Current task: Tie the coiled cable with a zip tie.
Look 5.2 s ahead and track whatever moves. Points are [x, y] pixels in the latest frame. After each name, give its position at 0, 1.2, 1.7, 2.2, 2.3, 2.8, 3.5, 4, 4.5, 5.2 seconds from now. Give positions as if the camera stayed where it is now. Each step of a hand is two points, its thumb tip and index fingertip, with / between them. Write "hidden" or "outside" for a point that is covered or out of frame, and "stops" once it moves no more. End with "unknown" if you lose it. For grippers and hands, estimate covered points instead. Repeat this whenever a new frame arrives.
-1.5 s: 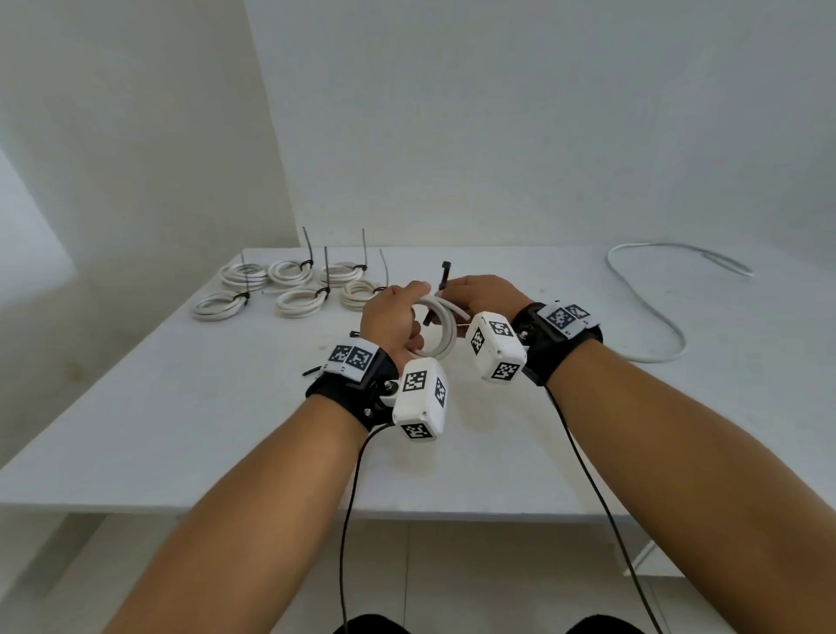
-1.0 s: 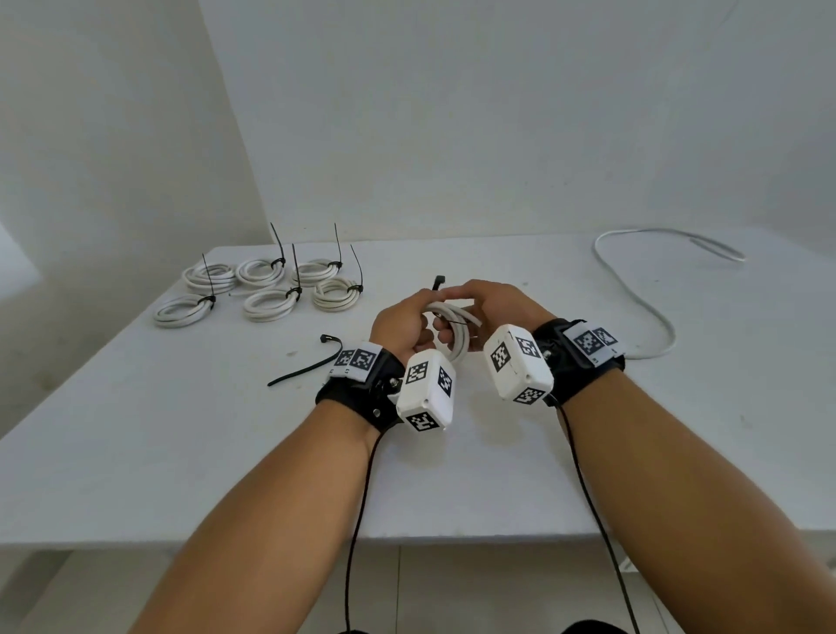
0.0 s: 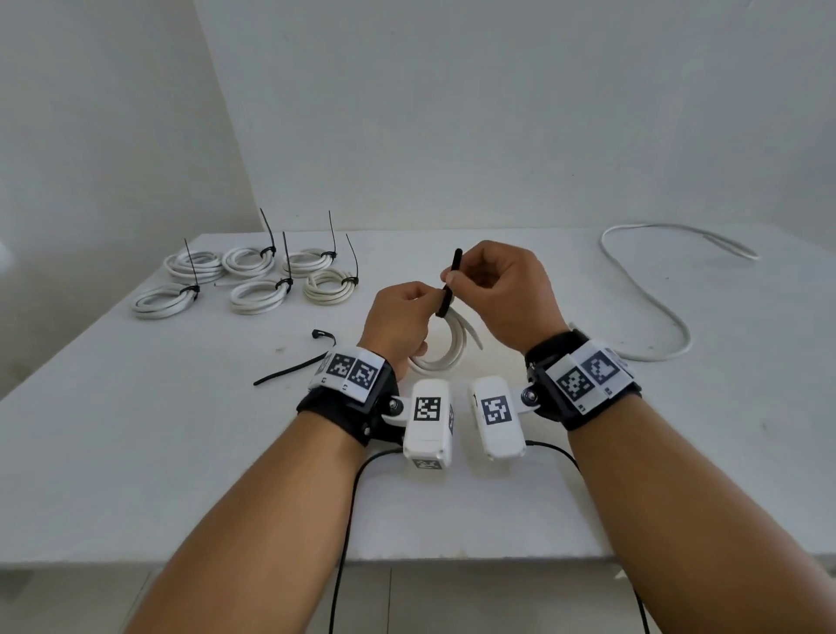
white cable: [443, 341] [437, 339] [439, 344] [439, 345] [439, 344] [450, 332] [477, 344] [499, 424] [461, 343] [471, 339]
black zip tie: [449, 288] [449, 304] [455, 304] [458, 306] [459, 307] [472, 309] [493, 296] [526, 382] [459, 297] [472, 284]
left hand: [443, 295]/[444, 307] [433, 292]/[425, 302] [439, 296]/[430, 306] [441, 299]/[441, 306] [446, 299]/[448, 307] [468, 292]/[466, 295] [483, 290]/[476, 320] [547, 350]/[527, 379] [453, 283]/[454, 316] [469, 302]/[468, 308]
right hand: [450, 273]/[459, 282] [461, 281]/[450, 289] [465, 281]/[454, 290] [470, 283]/[460, 297] [470, 285]/[461, 292] [474, 289]/[462, 291] [511, 262]/[505, 267] [557, 254]/[560, 261] [474, 269]/[465, 299] [480, 275]/[473, 292]

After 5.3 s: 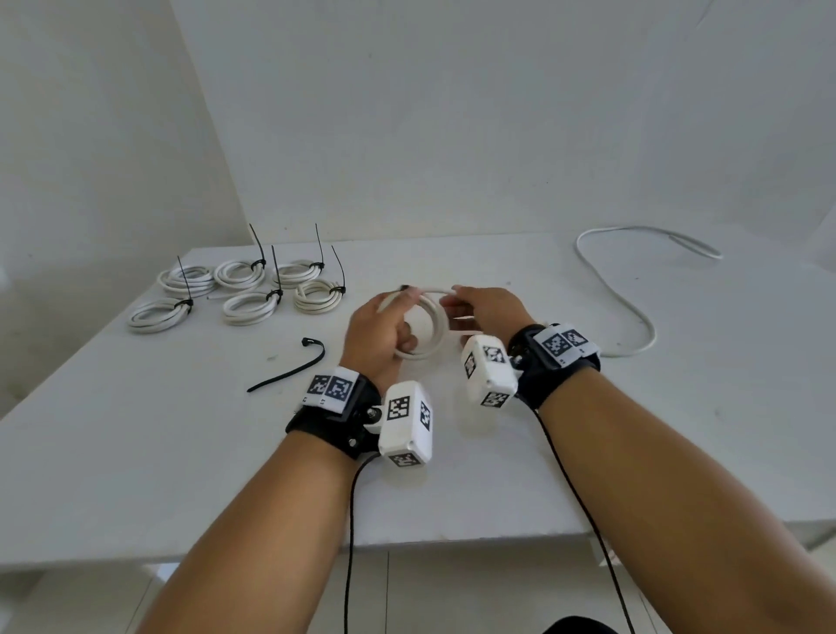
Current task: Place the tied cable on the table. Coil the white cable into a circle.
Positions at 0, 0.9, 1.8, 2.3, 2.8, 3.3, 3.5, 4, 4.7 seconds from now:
white cable: [419, 324] [395, 259] [400, 266] [378, 272] stops
black zip tie: [405, 289] [399, 239] [405, 245] stops
white cable: [589, 263] [589, 263] [589, 263] [589, 263] [591, 263] [582, 254] [589, 252] [442, 292] [405, 314]
left hand: [412, 293]/[415, 300] [393, 262]/[383, 252] [405, 286]/[396, 272] [440, 351]/[411, 299] [443, 364]/[411, 307] [434, 331]/[451, 344] [449, 334]/[455, 344] [426, 338]/[436, 334] [356, 194]/[372, 226]
right hand: [453, 290]/[445, 306] [426, 346]/[467, 300] [425, 346]/[468, 300] [493, 315]/[507, 303] [561, 338]/[572, 349] [478, 329]/[482, 336] [464, 318]/[469, 323] [465, 280]/[469, 282] [403, 335]/[400, 367]

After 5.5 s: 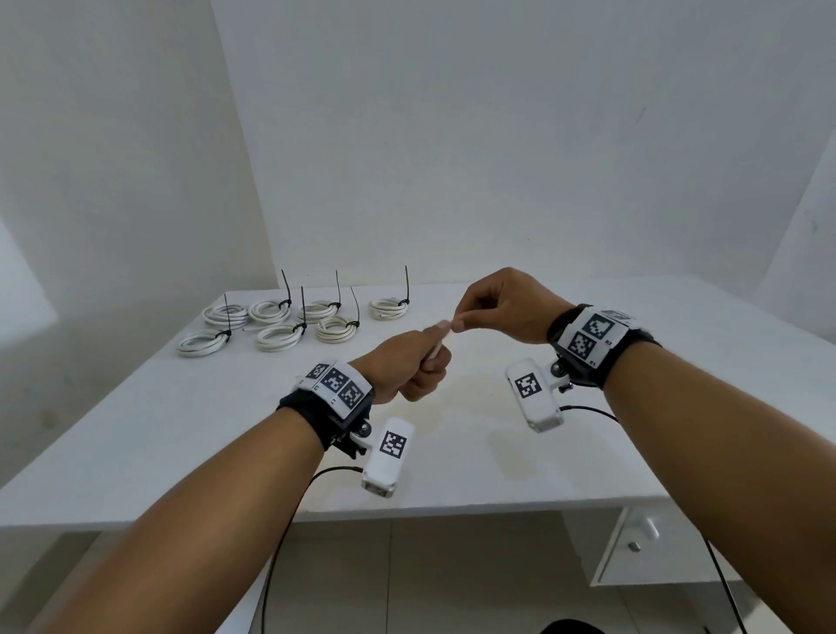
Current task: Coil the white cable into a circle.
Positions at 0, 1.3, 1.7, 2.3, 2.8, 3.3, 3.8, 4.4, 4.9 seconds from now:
white cable: [441, 340] [446, 351] [459, 322] [422, 307] [430, 357] [460, 338] [448, 301] [417, 371] [434, 369]
left hand: [449, 319]/[424, 360] [443, 339]/[425, 369] [465, 311]/[440, 345] [367, 222]/[380, 249] [439, 292]/[428, 324] [471, 332]/[435, 361] [424, 256]/[412, 303] [407, 287]/[418, 312] [453, 343]/[441, 373]
right hand: [449, 324]/[458, 325] [446, 353]/[451, 354] [462, 309]/[470, 324] [436, 318]/[432, 351] [436, 357]/[439, 365] [463, 326]/[476, 333] [466, 307]/[460, 344] [435, 387]/[430, 387] [444, 360]/[444, 357]

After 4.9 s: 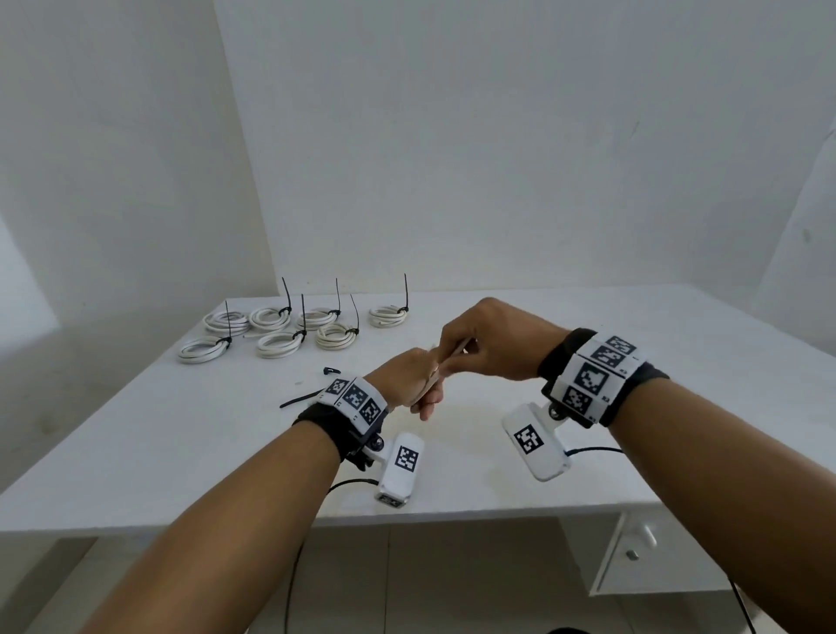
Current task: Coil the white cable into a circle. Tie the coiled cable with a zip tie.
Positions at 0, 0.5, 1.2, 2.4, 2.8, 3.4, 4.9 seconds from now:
white cable: [432, 375] [442, 325] [395, 354] [245, 381] [350, 369] [443, 367] [429, 362]
black zip tie: [307, 395] [307, 395] hidden [308, 388] [377, 346] [451, 326] [413, 316]
left hand: [451, 350]/[439, 380] [462, 331]/[431, 349] [401, 290]/[378, 352] [233, 343]/[216, 368] [350, 329]/[333, 352] [438, 334]/[439, 349] [418, 335]/[419, 341]
right hand: [442, 367]/[442, 364] [455, 319]/[444, 318] [410, 323]/[396, 312] [327, 386]/[335, 389] [386, 352]/[389, 352] [447, 337]/[436, 346] [419, 351]/[418, 346]

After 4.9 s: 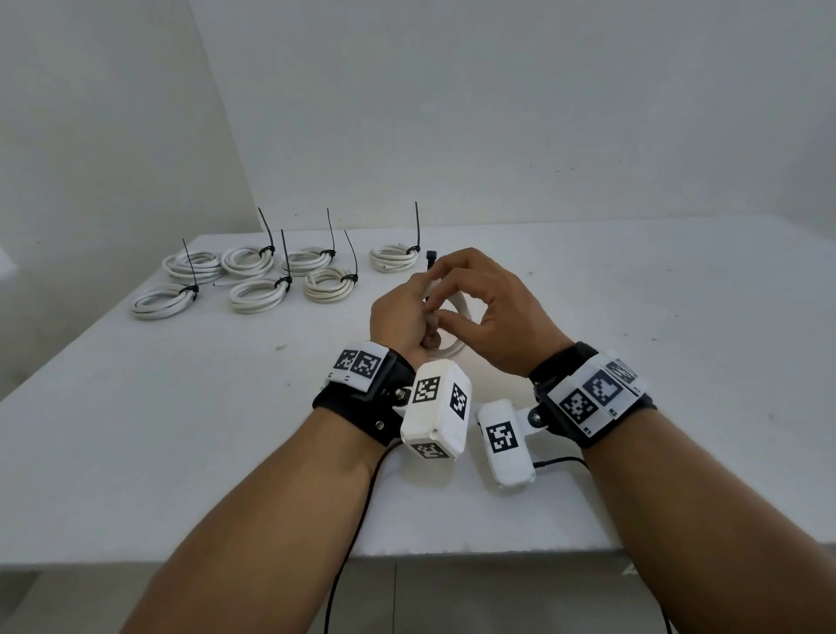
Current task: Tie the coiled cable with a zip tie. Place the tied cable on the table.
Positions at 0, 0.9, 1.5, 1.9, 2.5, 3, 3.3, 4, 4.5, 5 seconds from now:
white cable: [449, 324] [456, 324] [450, 315] [438, 293] [438, 289] [443, 291] [453, 316] [478, 334] [470, 332] [412, 267]
black zip tie: [431, 264] [471, 281] [460, 289] [464, 292] [464, 292] [471, 290] [472, 295] [499, 286] [489, 281] [413, 235]
left hand: [434, 286]/[436, 297] [451, 273]/[451, 293] [447, 274]/[446, 295] [447, 277]/[454, 281] [454, 271]/[450, 275] [465, 278]/[465, 284] [467, 282]/[469, 288] [495, 306]/[493, 310] [489, 307]/[481, 306] [406, 268]/[423, 255]
right hand: [436, 311]/[435, 305] [487, 254]/[495, 234] [476, 275]/[460, 270] [484, 283]/[464, 285] [480, 286]/[471, 288] [482, 277]/[481, 276] [479, 268]/[472, 282] [499, 262]/[489, 285] [484, 263]/[472, 289] [492, 337]/[530, 299]

